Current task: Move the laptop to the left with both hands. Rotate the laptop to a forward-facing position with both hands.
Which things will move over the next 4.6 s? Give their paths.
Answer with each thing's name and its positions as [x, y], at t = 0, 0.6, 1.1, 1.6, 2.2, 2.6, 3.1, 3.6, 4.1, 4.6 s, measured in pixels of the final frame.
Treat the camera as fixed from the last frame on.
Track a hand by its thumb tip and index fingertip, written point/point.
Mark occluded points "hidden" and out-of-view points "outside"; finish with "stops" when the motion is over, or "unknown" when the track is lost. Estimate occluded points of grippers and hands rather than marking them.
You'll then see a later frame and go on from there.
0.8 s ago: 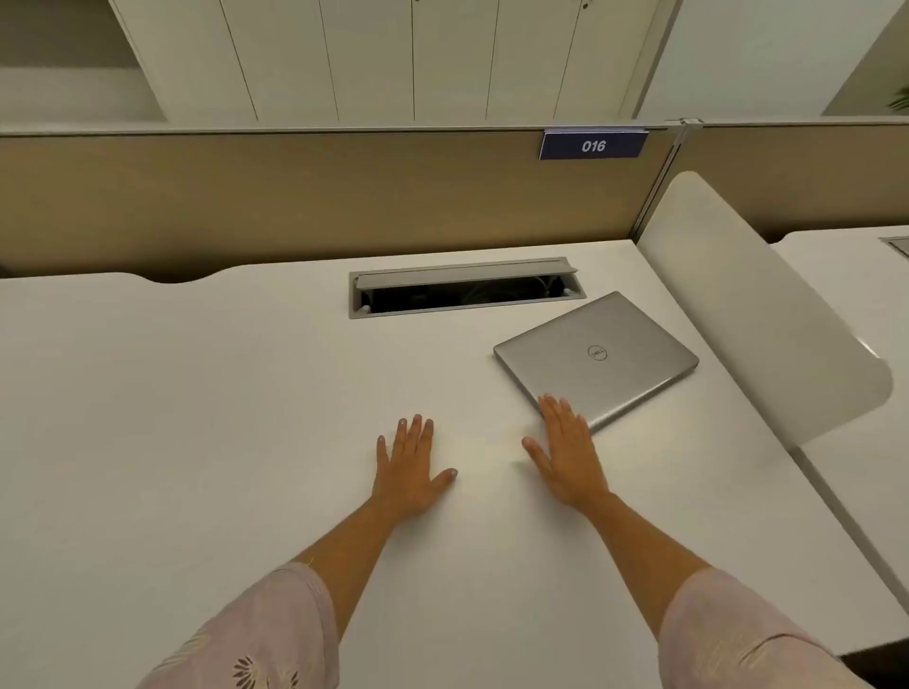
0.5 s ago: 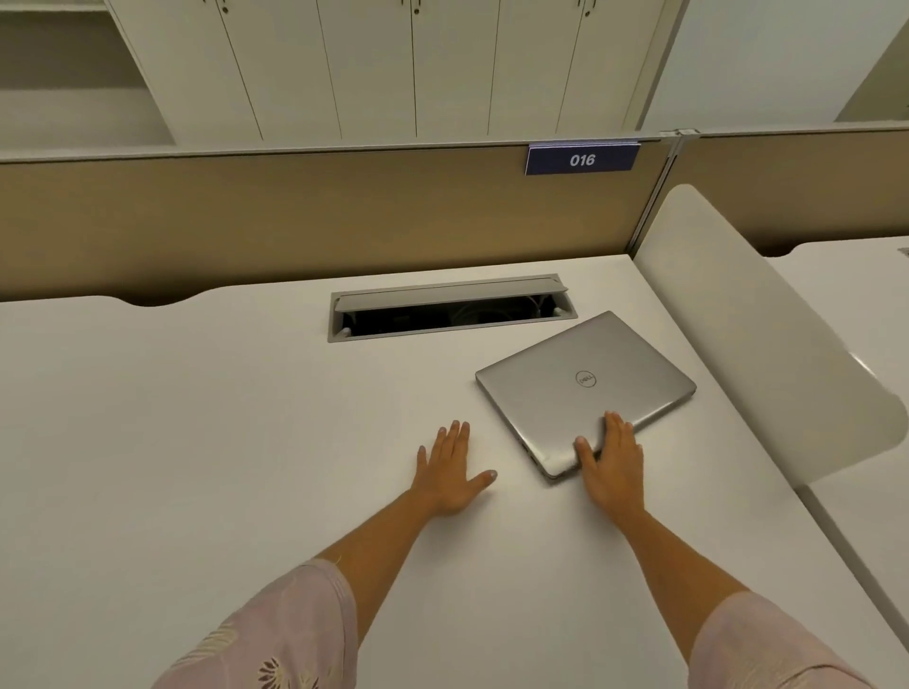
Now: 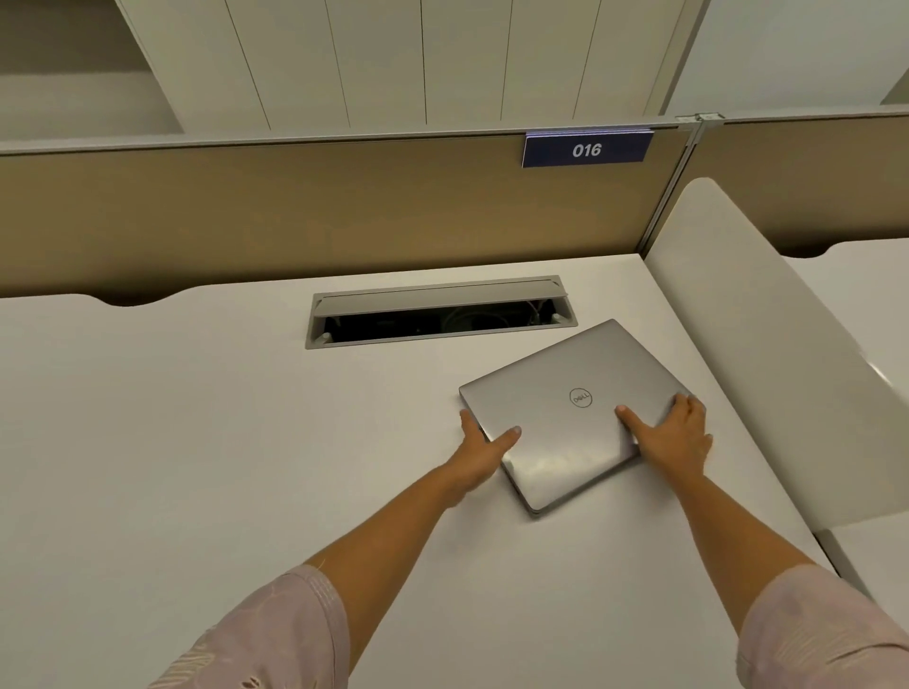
silver Dell laptop: [579, 401] [569, 404] [497, 453] [386, 502] [300, 519] [302, 516] [303, 515] [311, 529] [350, 535] [388, 526]
left hand: [518, 427]/[461, 409] [485, 374]/[489, 404] [399, 422]/[394, 440] [261, 475]/[281, 489] [193, 500]/[186, 546] [227, 512]/[163, 514] [238, 519]/[198, 472] [251, 557]/[195, 546] [337, 637]/[297, 636] [361, 624]/[343, 653]
right hand: [621, 407]/[681, 397] [610, 417]/[672, 405] [540, 462]/[606, 441] [443, 505]/[512, 481] [354, 520]/[435, 493] [362, 524]/[434, 482] [314, 575]/[408, 563] [325, 517]/[425, 515] [362, 479]/[427, 449] [374, 546]/[410, 489]

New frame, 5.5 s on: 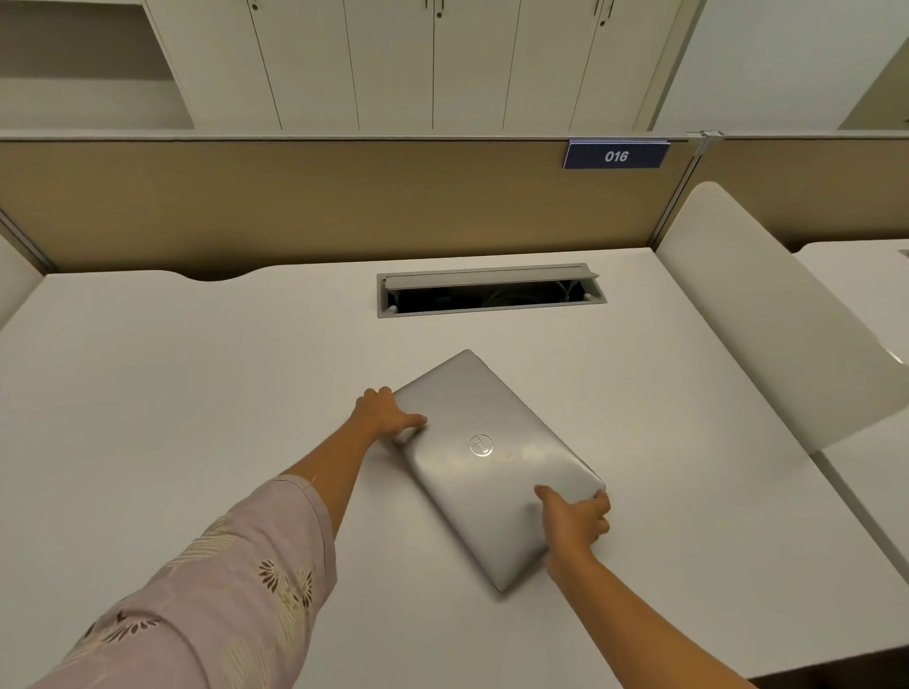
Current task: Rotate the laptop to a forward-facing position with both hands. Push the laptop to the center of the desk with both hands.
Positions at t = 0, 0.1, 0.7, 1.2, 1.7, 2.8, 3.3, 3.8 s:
silver Dell laptop: [481, 448] [478, 447] [439, 440] [428, 438] [427, 439] [421, 417] stops
left hand: [426, 417]/[389, 403] [420, 422]/[382, 407] [378, 449]/[316, 451] [395, 469]/[354, 422] [408, 503]/[390, 448] [408, 480]/[388, 431] [406, 476]/[388, 429] [399, 512]/[381, 460]
right hand: [535, 488]/[595, 492] [544, 479]/[598, 489] [521, 417]/[535, 430] [467, 455]/[503, 412] [459, 509]/[456, 463] [461, 476]/[451, 435] [460, 472]/[451, 431] [459, 515]/[445, 498]

